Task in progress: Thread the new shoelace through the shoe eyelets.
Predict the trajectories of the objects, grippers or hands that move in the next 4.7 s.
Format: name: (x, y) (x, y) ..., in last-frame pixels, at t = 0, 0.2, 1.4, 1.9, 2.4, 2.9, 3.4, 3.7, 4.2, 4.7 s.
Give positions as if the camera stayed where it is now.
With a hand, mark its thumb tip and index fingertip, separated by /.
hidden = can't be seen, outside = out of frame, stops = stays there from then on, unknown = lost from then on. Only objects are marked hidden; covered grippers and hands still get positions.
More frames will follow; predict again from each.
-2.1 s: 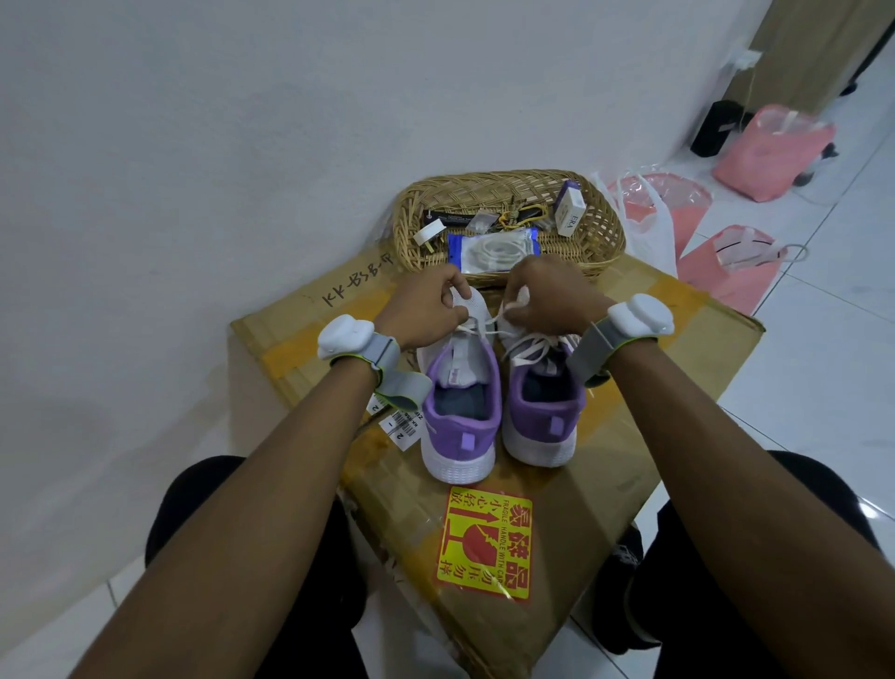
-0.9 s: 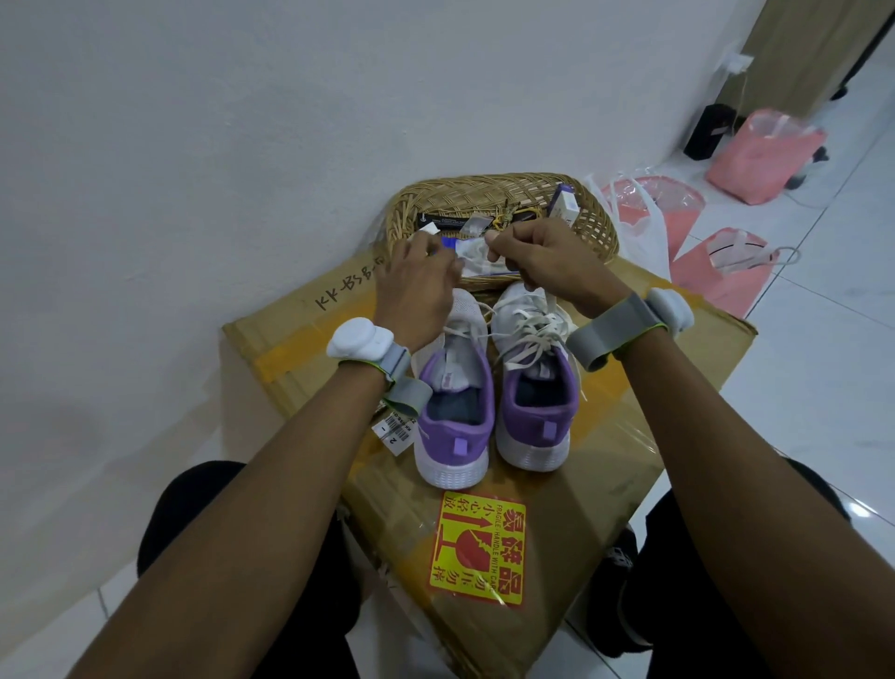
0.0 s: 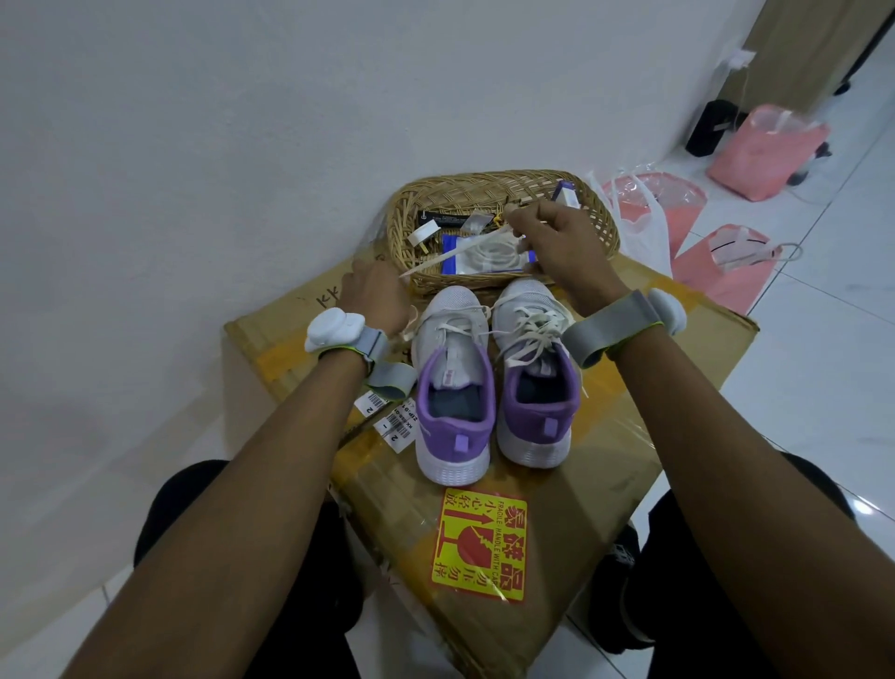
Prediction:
white shoelace: (427, 265) (457, 325) (434, 334) (417, 315) (422, 330) (417, 332) (417, 328) (405, 324) (413, 301) (427, 301)
left hand: (401, 283)/(390, 287) (452, 289)/(418, 254) (424, 336)/(427, 340) (363, 265)/(378, 275) (357, 316)/(352, 301) (352, 324)/(332, 326) (379, 318)/(368, 323) (314, 321)/(302, 328) (369, 270)/(347, 301) (411, 292)/(416, 274)
right hand: (510, 205)/(515, 233) (504, 199)/(510, 218) (444, 326)/(446, 327) (450, 340)/(453, 329) (466, 334)/(456, 321) (459, 337)/(450, 316) (470, 338)/(451, 319) (466, 337)/(459, 318) (469, 304)/(472, 306) (434, 295)/(439, 294)

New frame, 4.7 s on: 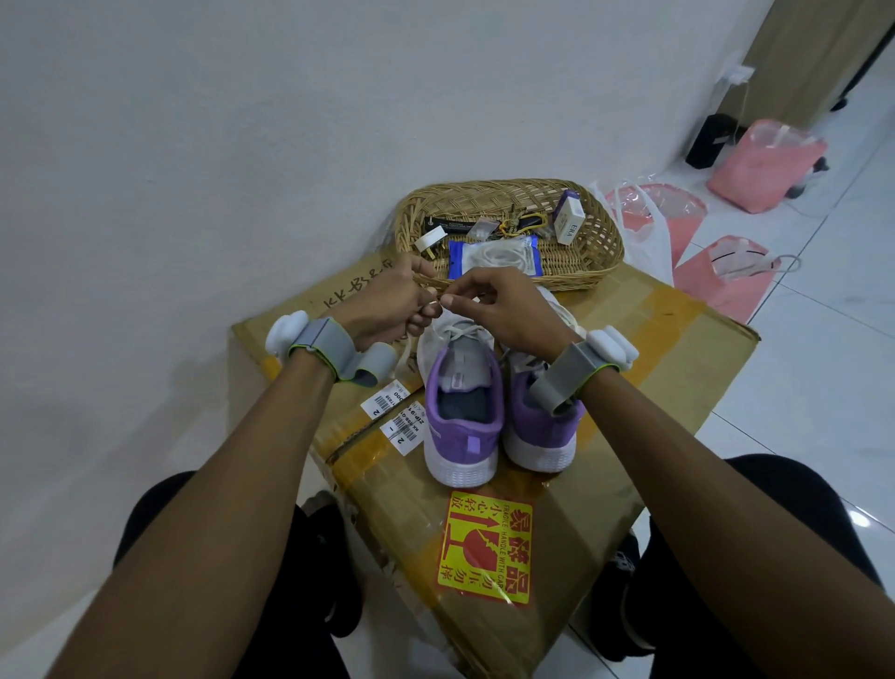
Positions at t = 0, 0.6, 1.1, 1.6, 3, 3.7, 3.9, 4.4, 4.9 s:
white shoelace: (436, 305) (449, 297) (456, 310) (484, 337) (485, 332) (497, 334) (506, 331) (503, 320) (478, 328)
left hand: (421, 296)/(426, 279) (448, 278)/(426, 266) (449, 304)/(446, 309) (473, 342)/(475, 340) (455, 304)/(458, 270) (466, 346)/(481, 298) (494, 312)/(497, 302) (500, 340)/(501, 314) (456, 312)/(443, 320)
right hand: (444, 299)/(448, 299) (455, 296)/(453, 293) (465, 303)/(474, 306) (500, 342)/(493, 341) (571, 264)/(565, 246) (577, 289)/(596, 289) (591, 305)/(605, 300) (528, 298)/(511, 298) (501, 245)/(496, 250)

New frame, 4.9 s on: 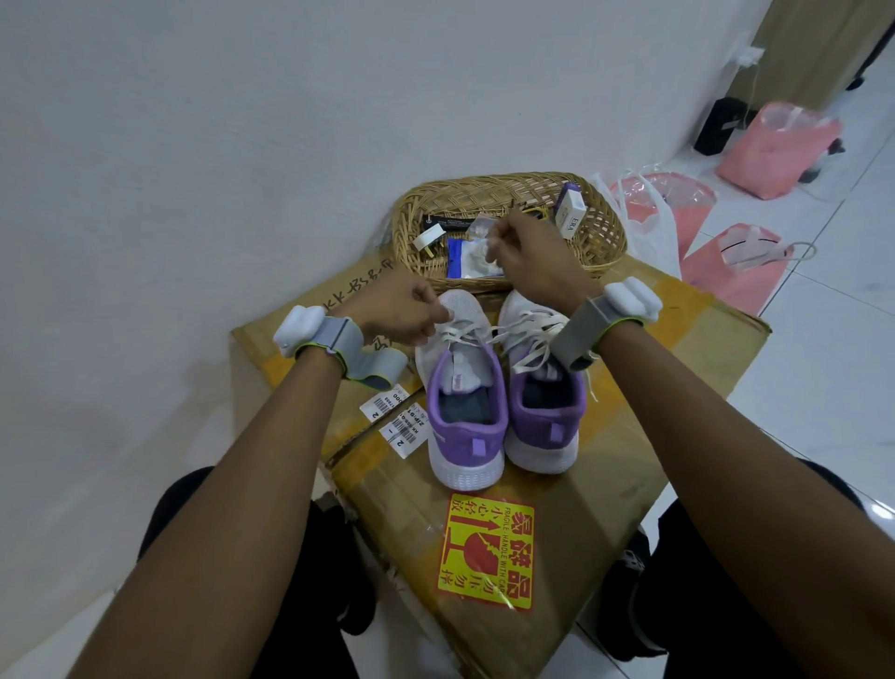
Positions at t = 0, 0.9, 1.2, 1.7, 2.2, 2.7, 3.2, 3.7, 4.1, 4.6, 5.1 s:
white shoelace: (475, 328) (443, 345) (431, 330) (419, 336) (428, 346) (450, 329) (472, 341) (470, 332) (468, 333) (464, 334) (476, 334)
left hand: (453, 312)/(440, 320) (426, 347)/(431, 353) (390, 300)/(398, 297) (360, 309)/(354, 307) (381, 355)/(374, 359) (426, 304)/(436, 290) (462, 344)/(469, 341) (465, 356)/(462, 317) (425, 307)/(420, 265) (454, 356)/(456, 292) (466, 312)/(465, 287)
right hand: (497, 242)/(492, 247) (435, 349)/(444, 347) (448, 351)/(457, 342) (460, 336)/(468, 325) (466, 347)/(464, 330) (484, 340)/(483, 343) (482, 341)/(480, 351) (492, 343)/(486, 348) (491, 280)/(497, 296) (487, 354)/(477, 337) (514, 298)/(528, 303)

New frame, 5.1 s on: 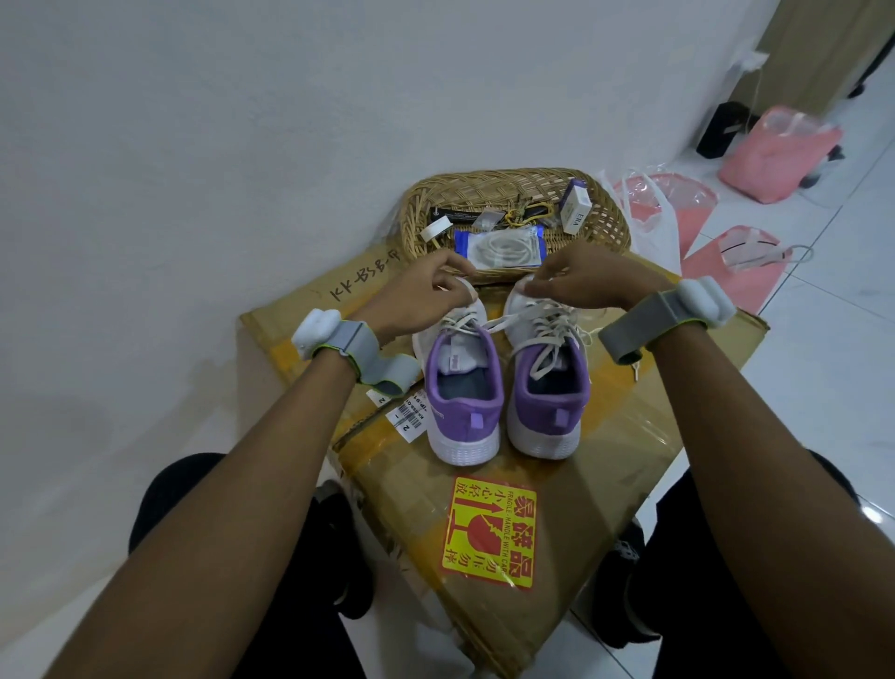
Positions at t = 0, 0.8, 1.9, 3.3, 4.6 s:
white shoelace: (482, 322) (491, 296) (480, 301) (429, 323) (450, 319)
left hand: (474, 300)/(473, 275) (504, 280)/(499, 269) (461, 309)/(421, 294) (402, 272)/(415, 282) (424, 299)/(414, 318)
right hand: (521, 287)/(534, 293) (508, 244)/(526, 276) (510, 207)/(519, 229) (449, 341)/(450, 330) (474, 337)/(477, 317)

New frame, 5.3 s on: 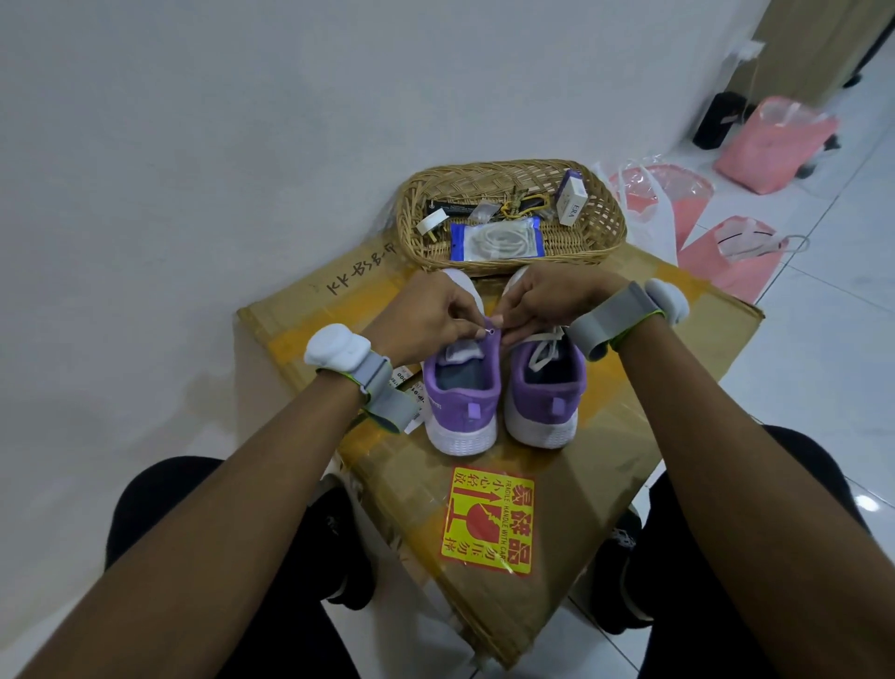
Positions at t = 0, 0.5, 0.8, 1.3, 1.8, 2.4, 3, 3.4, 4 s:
white shoelace: (484, 326) (483, 317) (485, 316) (471, 317) (478, 316) (488, 292) (480, 277) (456, 256) (459, 308)
left hand: (481, 332)/(483, 329) (482, 344)/(474, 308) (456, 339)/(459, 290) (451, 338)/(458, 281) (463, 299)/(473, 269) (492, 276)/(492, 282) (469, 292)/(466, 255) (416, 253)/(419, 261) (444, 334)/(439, 339)
right hand: (495, 326)/(496, 333) (497, 329)/(495, 333) (524, 243)/(519, 247) (511, 318)/(500, 290) (499, 289)/(520, 307) (520, 253)/(532, 279) (512, 216)/(532, 252) (512, 209)/(525, 244) (455, 248)/(463, 266)

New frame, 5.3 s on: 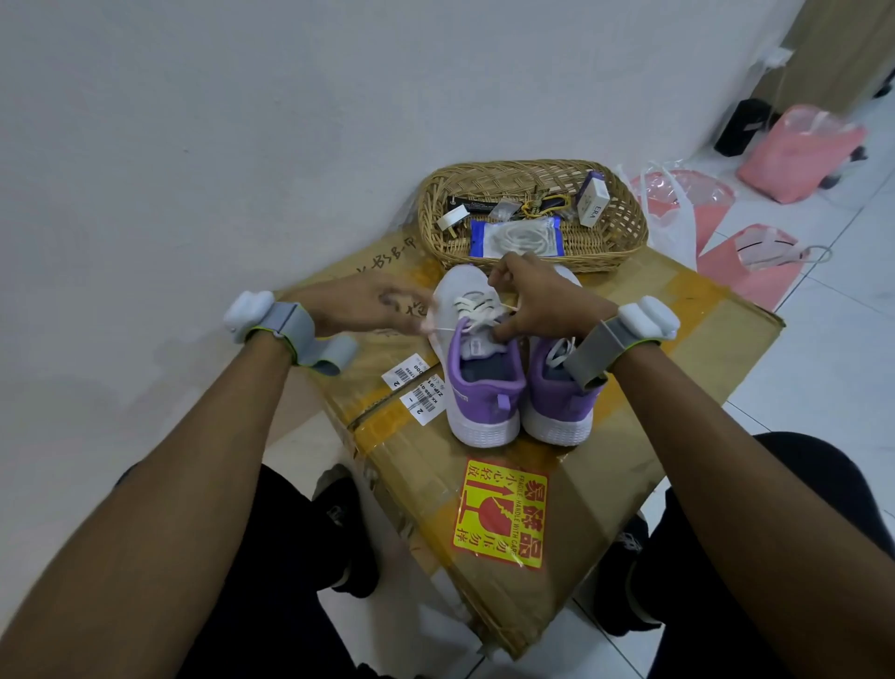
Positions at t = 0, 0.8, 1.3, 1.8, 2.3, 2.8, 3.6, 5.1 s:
white shoelace: (466, 316) (478, 309) (498, 290) (481, 306) (466, 290) (477, 310) (477, 302) (484, 306)
left hand: (428, 316)/(433, 311) (450, 323)/(443, 336) (480, 305)/(503, 307) (461, 293)/(473, 296) (419, 251)/(417, 274) (467, 310)/(470, 308) (442, 279)/(429, 288) (473, 306)/(465, 305)
right hand: (492, 339)/(493, 284) (497, 290)/(532, 318) (497, 258)/(497, 273) (491, 288)/(514, 303) (513, 266)/(552, 286) (484, 305)/(486, 300) (496, 264)/(512, 281) (481, 293)/(492, 317)

